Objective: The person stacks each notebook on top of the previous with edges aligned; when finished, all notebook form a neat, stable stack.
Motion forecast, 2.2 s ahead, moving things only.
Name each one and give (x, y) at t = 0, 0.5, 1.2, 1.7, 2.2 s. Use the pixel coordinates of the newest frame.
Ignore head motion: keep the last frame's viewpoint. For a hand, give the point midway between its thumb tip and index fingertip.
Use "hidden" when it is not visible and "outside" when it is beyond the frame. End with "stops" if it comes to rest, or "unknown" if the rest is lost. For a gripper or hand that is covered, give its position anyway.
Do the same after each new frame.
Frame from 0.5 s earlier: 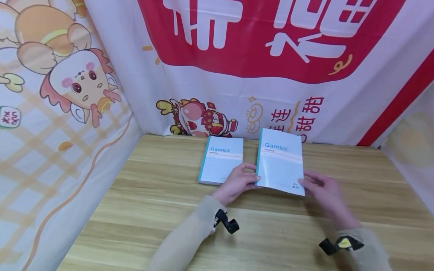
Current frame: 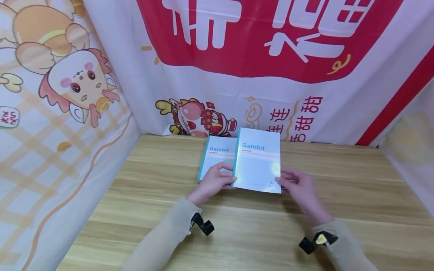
light blue Gambit notebook: (258, 160) (239, 156) (223, 155) (223, 158) hidden
left hand: (232, 174) (213, 170) (199, 166) (199, 168) unknown
right hand: (274, 173) (253, 170) (236, 166) (236, 167) unknown

